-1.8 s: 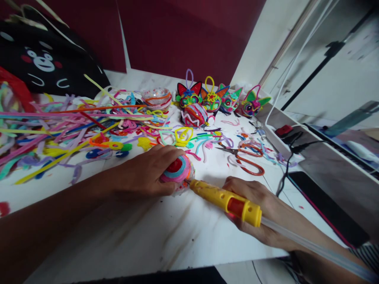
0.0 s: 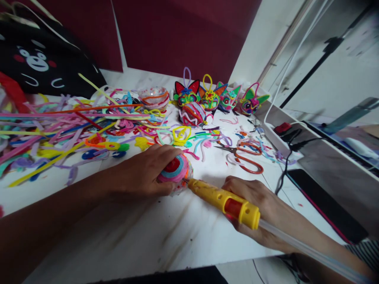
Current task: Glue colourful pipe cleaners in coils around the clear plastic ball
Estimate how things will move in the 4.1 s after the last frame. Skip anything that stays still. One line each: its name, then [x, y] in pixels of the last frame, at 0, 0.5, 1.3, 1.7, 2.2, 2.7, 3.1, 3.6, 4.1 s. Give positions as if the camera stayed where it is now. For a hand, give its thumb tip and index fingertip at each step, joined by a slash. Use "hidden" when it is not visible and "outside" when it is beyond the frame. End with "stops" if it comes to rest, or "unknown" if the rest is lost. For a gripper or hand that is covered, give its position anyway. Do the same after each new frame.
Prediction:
yellow hot glue gun: [224, 202] [221, 204] [220, 205] [221, 204] [219, 206] [231, 192] [232, 176] [216, 184] [252, 194]
orange pipe cleaner: [187, 174] [187, 174] [187, 174] [187, 174] [187, 174] [187, 174] [187, 174] [187, 174] [182, 183]
right hand: [226, 214]/[224, 207] [222, 215]/[223, 211] [221, 214]/[222, 211] [223, 211]/[224, 210] [219, 214]/[223, 212] [231, 207]/[231, 204] [233, 188]/[233, 179] [204, 181]/[199, 180] [186, 180]/[187, 181]

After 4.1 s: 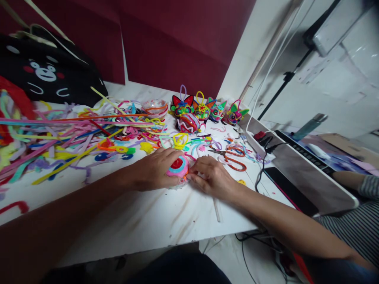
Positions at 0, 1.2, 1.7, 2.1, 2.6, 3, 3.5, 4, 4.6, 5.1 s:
right hand: [188, 175]/[188, 176] [185, 174]/[191, 179] [184, 175]/[190, 179] [184, 176]/[189, 177] [182, 175]/[188, 178] [184, 175]/[188, 177] [196, 176]/[187, 169] [195, 175]/[187, 172] [192, 175]/[186, 168] [185, 175]/[187, 173]

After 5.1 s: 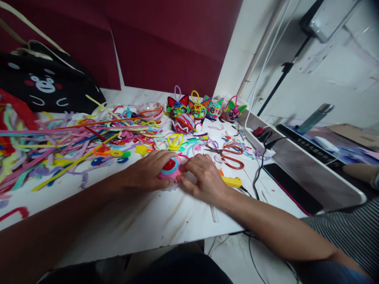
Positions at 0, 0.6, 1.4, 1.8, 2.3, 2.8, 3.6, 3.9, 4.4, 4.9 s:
clear plastic ball with coloured coils: [171, 170] [172, 171] [172, 171] [171, 170] [170, 170] [171, 170] [164, 178] stops
orange pipe cleaner: hidden hidden hidden hidden hidden hidden [179, 157] [190, 155] [192, 157] [179, 177]
left hand: [172, 179]/[177, 160] [172, 177]/[177, 160] [172, 178]/[178, 160] [170, 179]/[176, 160] [171, 180]/[177, 160] [174, 183]/[176, 163] [152, 190]/[179, 175] [163, 193]/[181, 170] [173, 187]/[173, 166] [177, 187]/[174, 172]
right hand: [178, 177]/[180, 174] [178, 177]/[180, 176] [178, 178]/[181, 177] [177, 180]/[181, 176] [176, 179]/[180, 175] [193, 161]/[193, 164] [185, 186]/[177, 188] [182, 188]/[176, 191] [182, 184]/[175, 187] [182, 173]/[181, 176]

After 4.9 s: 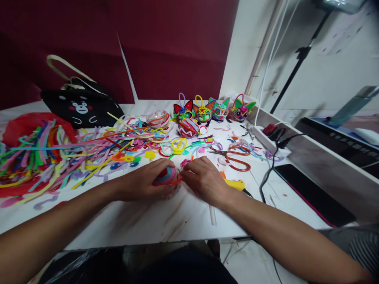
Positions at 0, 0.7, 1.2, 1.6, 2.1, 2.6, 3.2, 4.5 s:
yellow hot glue gun: [230, 182] [230, 182] [207, 178] [209, 179] [195, 196] [178, 205] [175, 205] [175, 201]
orange pipe cleaner: [179, 179] [188, 175] [187, 176] [183, 179] [183, 180] [189, 176] stops
left hand: [176, 188]/[175, 174] [169, 185]/[175, 169] [172, 189]/[176, 170] [158, 168]/[171, 161] [157, 202]/[174, 167] [167, 191]/[175, 166] [165, 192]/[176, 163] [165, 188]/[174, 161]
right hand: [182, 176]/[182, 179] [222, 179]/[210, 174] [225, 188]/[217, 177] [230, 189]/[220, 178] [216, 206]/[211, 192] [197, 219]/[194, 207] [196, 221]/[190, 209] [200, 216]/[195, 208]

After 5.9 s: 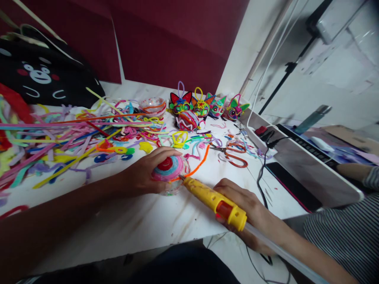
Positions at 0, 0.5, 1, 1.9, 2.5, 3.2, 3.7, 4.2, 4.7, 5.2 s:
yellow hot glue gun: [216, 202] [218, 199] [220, 194] [215, 209] [220, 196] [219, 198] [216, 209] [215, 210] [219, 197] [232, 194]
orange pipe cleaner: [197, 169] [198, 169] [197, 169] [198, 174] [199, 170] [201, 172] [199, 174] [199, 174] [198, 173] [196, 177]
right hand: [216, 218]/[211, 210] [218, 213]/[213, 204] [220, 210]/[216, 202] [216, 224]/[215, 218] [223, 212]/[221, 206] [221, 215]/[221, 210] [217, 221]/[218, 217] [217, 224]/[215, 218] [222, 213]/[220, 207] [228, 206]/[224, 198]

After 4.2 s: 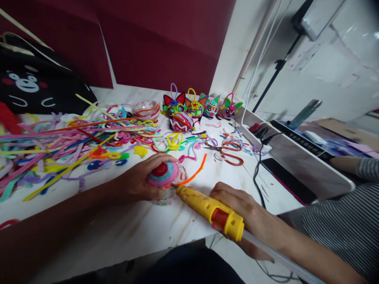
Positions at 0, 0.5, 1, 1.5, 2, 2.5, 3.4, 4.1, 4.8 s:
clear plastic ball with coloured coils: [164, 179] [164, 180] [166, 181] [163, 171] [166, 178] [167, 183] [167, 188] stops
yellow hot glue gun: [210, 211] [215, 197] [226, 193] [212, 184] [208, 190] stops
orange pipe cleaner: [194, 175] [194, 174] [191, 179] [186, 161] [190, 172] [184, 174] [184, 179] [183, 182] [182, 184]
left hand: [166, 195]/[175, 162] [165, 196]/[176, 164] [165, 194]/[175, 164] [164, 177]/[167, 153] [167, 190]/[173, 160] [167, 202]/[176, 161] [167, 207]/[177, 166] [166, 204]/[178, 168] [167, 205]/[178, 163]
right hand: [213, 225]/[211, 218] [219, 213]/[215, 207] [223, 205]/[219, 198] [215, 195]/[209, 185] [188, 169]/[190, 167] [177, 170]/[189, 168] [173, 180]/[183, 176] [182, 176]/[181, 175] [180, 178]/[175, 179]

